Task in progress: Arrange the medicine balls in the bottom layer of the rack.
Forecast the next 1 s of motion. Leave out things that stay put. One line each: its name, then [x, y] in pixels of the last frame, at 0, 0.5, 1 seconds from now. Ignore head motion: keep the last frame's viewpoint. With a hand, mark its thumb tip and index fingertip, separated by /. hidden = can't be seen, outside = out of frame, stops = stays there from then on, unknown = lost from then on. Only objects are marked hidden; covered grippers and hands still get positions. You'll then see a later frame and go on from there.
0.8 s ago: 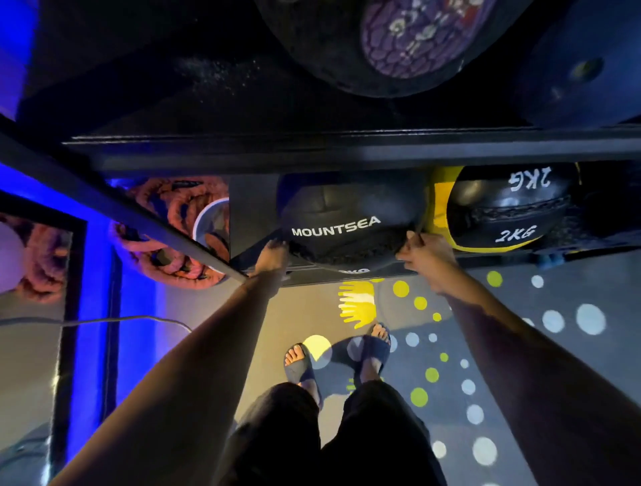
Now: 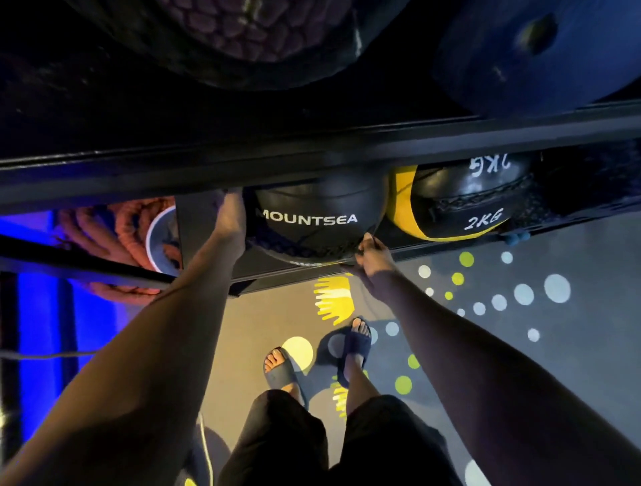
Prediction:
left hand: [244, 185]/[256, 195] [288, 222]/[247, 221] [303, 239]/[261, 233]
right hand: [365, 239]/[357, 239] [386, 217]/[379, 225] [403, 233]/[399, 246]

